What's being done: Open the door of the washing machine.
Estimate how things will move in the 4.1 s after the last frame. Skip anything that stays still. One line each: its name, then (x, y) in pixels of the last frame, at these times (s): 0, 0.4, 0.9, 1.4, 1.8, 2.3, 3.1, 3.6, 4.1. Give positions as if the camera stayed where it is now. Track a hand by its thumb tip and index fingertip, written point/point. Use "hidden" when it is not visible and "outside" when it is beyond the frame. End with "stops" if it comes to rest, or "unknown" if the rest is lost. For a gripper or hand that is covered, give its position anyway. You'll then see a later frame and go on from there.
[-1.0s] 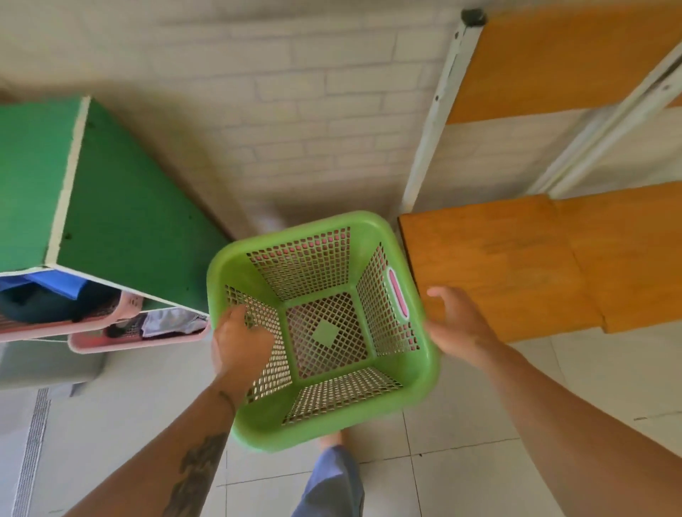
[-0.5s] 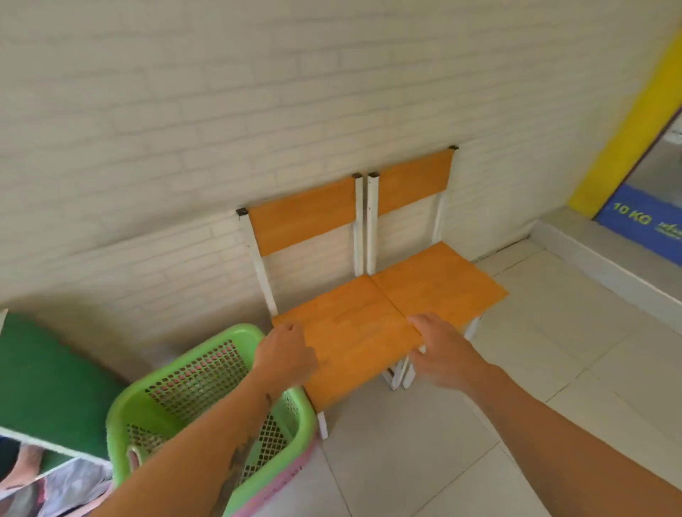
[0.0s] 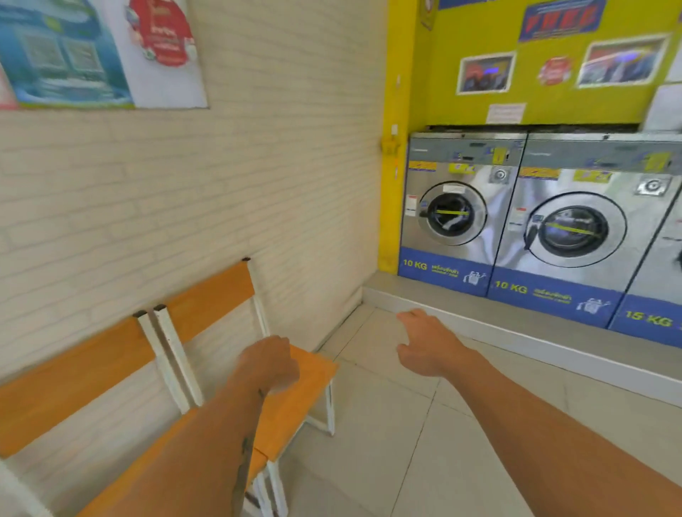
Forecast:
round steel and glass washing machine door: (573, 229) (573, 229) (573, 229) (573, 229) (573, 229) (573, 229) (581, 226) (588, 234) (621, 245)
left hand: (301, 348)/(293, 335) (410, 265)/(404, 260) (477, 226)/(475, 221) (508, 199)/(508, 193) (518, 188)/(526, 183) (542, 193)/(550, 188) (542, 206)/(553, 200) (559, 215)/(576, 211) (610, 226)/(638, 220)
right hand: (404, 340)/(405, 310) (485, 275)/(490, 262) (547, 240)/(555, 228) (562, 211)/(567, 202) (557, 208)/(561, 202) (558, 218)/(559, 215) (542, 231)/(536, 225) (566, 243)/(559, 242) (625, 247)/(626, 245)

